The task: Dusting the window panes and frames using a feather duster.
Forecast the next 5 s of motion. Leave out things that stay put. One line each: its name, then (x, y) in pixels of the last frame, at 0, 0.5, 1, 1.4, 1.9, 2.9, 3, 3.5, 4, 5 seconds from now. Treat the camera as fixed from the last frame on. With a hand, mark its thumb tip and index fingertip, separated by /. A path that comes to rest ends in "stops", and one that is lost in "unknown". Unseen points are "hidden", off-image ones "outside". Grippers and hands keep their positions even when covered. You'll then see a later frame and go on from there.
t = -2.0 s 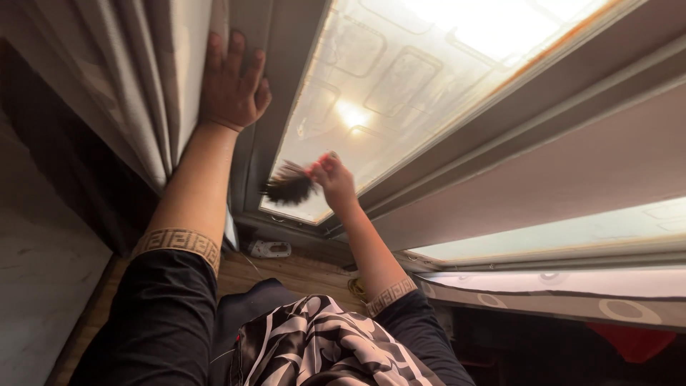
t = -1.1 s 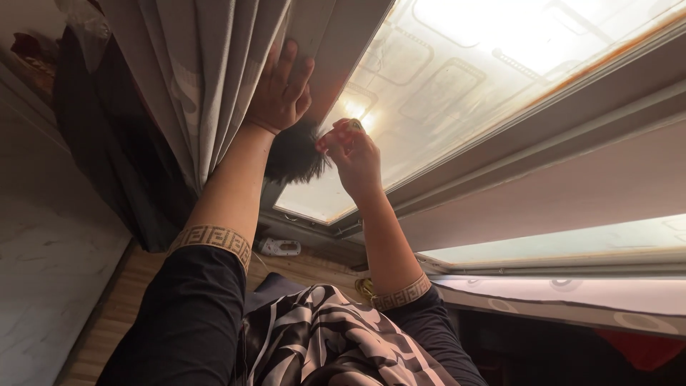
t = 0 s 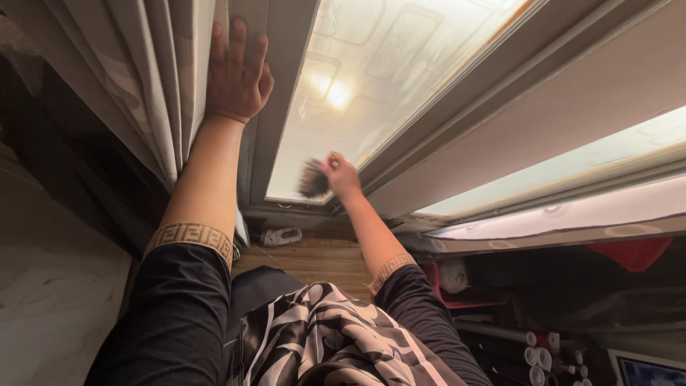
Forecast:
feather duster with red handle: (317, 176) (340, 175) (375, 174) (411, 169) (418, 165) (418, 169) (434, 162) (362, 197) (414, 169) (422, 169)
right hand: (322, 163)/(329, 161) (345, 153)/(350, 154) (393, 154)/(398, 156) (434, 145)/(435, 152) (443, 133)/(449, 130) (452, 147)/(451, 151) (472, 140)/(470, 144) (371, 190)/(374, 187) (440, 151)/(443, 155) (455, 152)/(455, 155)

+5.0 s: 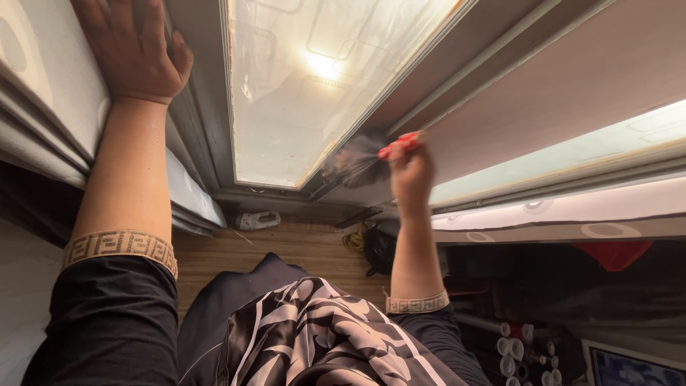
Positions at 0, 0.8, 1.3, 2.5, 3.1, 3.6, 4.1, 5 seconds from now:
feather duster with red handle: (364, 160) (255, 175) (210, 168) (291, 197) (313, 179) (311, 111) (356, 90) (336, 59)
left hand: (169, 44)/(150, 1) (181, 46)/(163, 7) (180, 37)/(164, 6) (187, 36)/outside (197, 19)/outside outside outside outside
right hand: (400, 140)/(400, 144) (273, 162)/(277, 161) (219, 166)/(220, 163) (348, 208)/(322, 205) (359, 237)/(357, 221) (337, 181)/(340, 169) (333, 157)/(339, 147) (305, 137)/(316, 133)

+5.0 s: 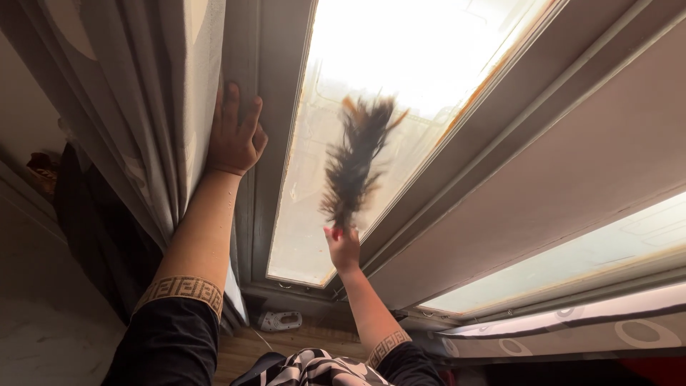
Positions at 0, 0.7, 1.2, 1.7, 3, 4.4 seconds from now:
feather duster with red handle: (355, 169) (378, 184) (339, 170) (345, 137) (434, 186) (375, 196)
left hand: (254, 124)/(257, 97) (256, 123)/(261, 99) (255, 125)/(260, 100) (258, 127)/(262, 101) (258, 136)/(266, 113) (263, 135)/(267, 113)
right hand: (325, 228)/(335, 225) (339, 234)/(346, 231) (327, 232)/(332, 221) (327, 211)/(334, 200) (380, 235)/(385, 230) (347, 247)/(347, 246)

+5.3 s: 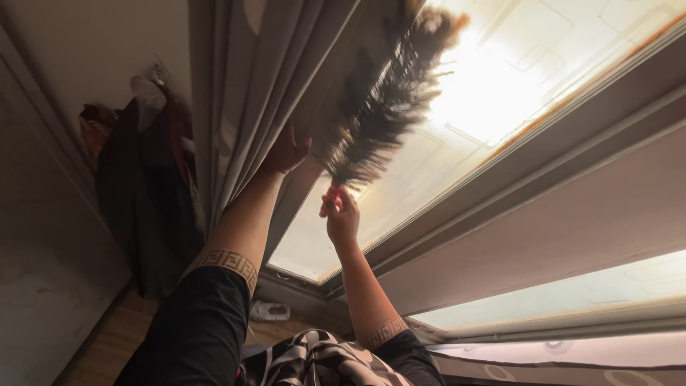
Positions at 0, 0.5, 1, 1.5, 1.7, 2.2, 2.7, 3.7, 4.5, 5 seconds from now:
feather duster with red handle: (381, 107) (329, 140) (308, 255) (313, 268) (333, 278) (395, 263) (361, 208) (365, 201) (345, 236) (347, 251)
left hand: (312, 140)/(288, 101) (317, 150)/(292, 106) (327, 145)/(305, 101) (324, 140)/(327, 117) (322, 141)/(329, 122) (335, 129)/(343, 98) (337, 128)/(345, 102) (331, 127)/(346, 103) (326, 129)/(344, 110) (330, 131)/(352, 112)
right hand: (325, 195)/(325, 192) (302, 209)/(305, 207) (326, 308)/(325, 303) (342, 331)/(340, 328) (380, 325)/(365, 323) (416, 262)/(421, 259) (377, 182)/(386, 180) (394, 171)/(399, 168) (346, 218)/(353, 215) (351, 235)/(359, 235)

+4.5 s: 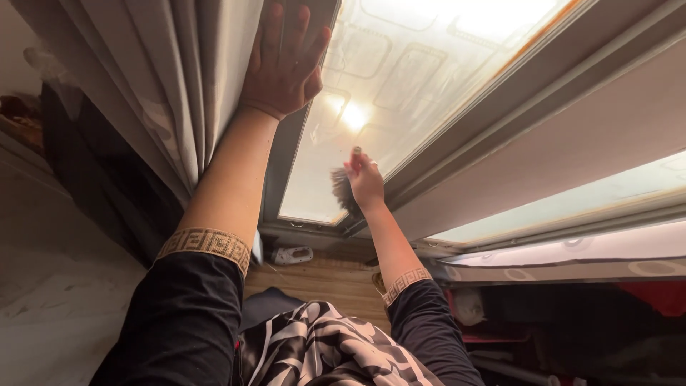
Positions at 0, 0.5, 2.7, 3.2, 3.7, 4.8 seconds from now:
feather duster with red handle: (347, 182) (352, 197) (404, 180) (402, 200) (412, 203) (379, 195)
right hand: (345, 163)/(353, 158) (354, 180)/(361, 178) (418, 159)/(425, 161) (414, 183)/(422, 182) (428, 180)/(437, 179) (429, 244)/(432, 227)

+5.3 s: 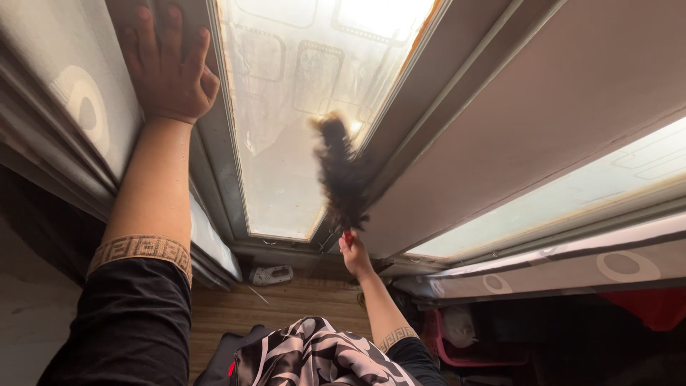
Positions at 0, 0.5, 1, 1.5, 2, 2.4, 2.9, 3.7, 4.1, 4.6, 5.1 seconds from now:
feather duster with red handle: (342, 178) (367, 157) (392, 163) (432, 109) (379, 184) (428, 75) (279, 110) (241, 129) (223, 34) (304, 70) (312, 81)
left hand: (192, 63)/(202, 25) (199, 68)/(203, 30) (201, 69)/(207, 32) (199, 67)/(207, 31) (200, 67)/(205, 29) (199, 70)/(206, 33) (204, 76)/(202, 42) (163, 76)/(160, 36) (162, 77)/(159, 48) (154, 71)/(154, 31) (152, 69)/(151, 27)
right hand: (339, 239)/(342, 235) (334, 215)/(333, 209) (344, 209)/(340, 207) (360, 183)/(353, 178) (345, 224)/(343, 227) (349, 167)/(348, 171) (289, 190)/(295, 190) (247, 197)/(256, 187) (229, 148)/(235, 146) (272, 161)/(277, 157) (292, 161)/(292, 158)

